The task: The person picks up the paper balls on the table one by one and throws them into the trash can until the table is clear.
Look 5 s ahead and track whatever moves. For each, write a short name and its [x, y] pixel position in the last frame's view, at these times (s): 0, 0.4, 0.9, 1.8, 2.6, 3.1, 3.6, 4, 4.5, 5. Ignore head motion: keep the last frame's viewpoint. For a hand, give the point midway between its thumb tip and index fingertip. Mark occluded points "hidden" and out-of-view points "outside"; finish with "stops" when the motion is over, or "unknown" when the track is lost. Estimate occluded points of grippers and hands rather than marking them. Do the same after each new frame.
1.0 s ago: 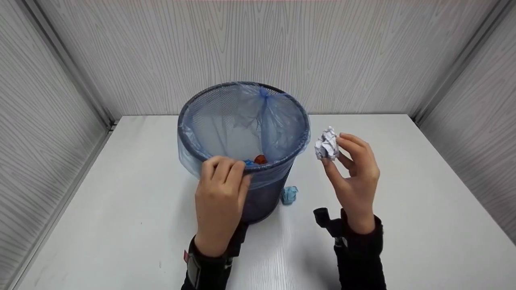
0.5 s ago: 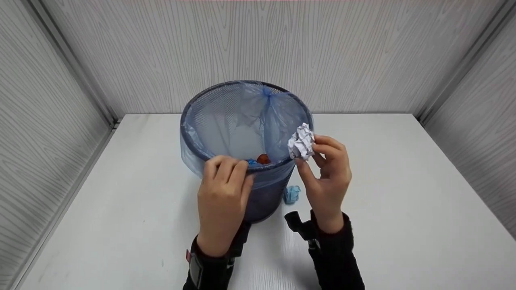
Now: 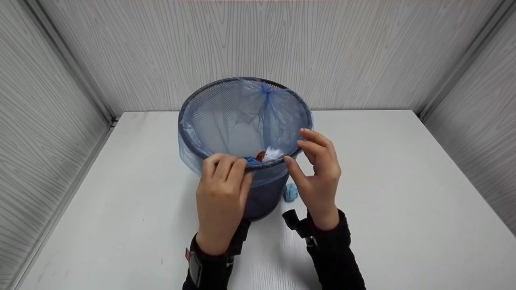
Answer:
light blue crumpled paper ball: [290, 192] [290, 192] [290, 192] [290, 192] [290, 192] [288, 195] [289, 194] [294, 189] [325, 160] [330, 147]
right hand: [290, 146] [289, 148] [291, 151] [288, 170] [284, 187] [286, 192] [287, 195] [291, 186] [325, 157] [331, 143]

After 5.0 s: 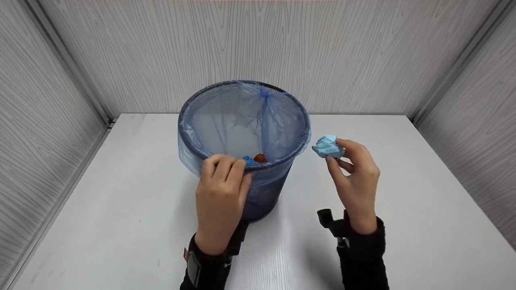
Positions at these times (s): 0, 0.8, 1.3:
light blue crumpled paper ball: [328, 147] [293, 142] hidden
right hand: [328, 146] [295, 140] unknown

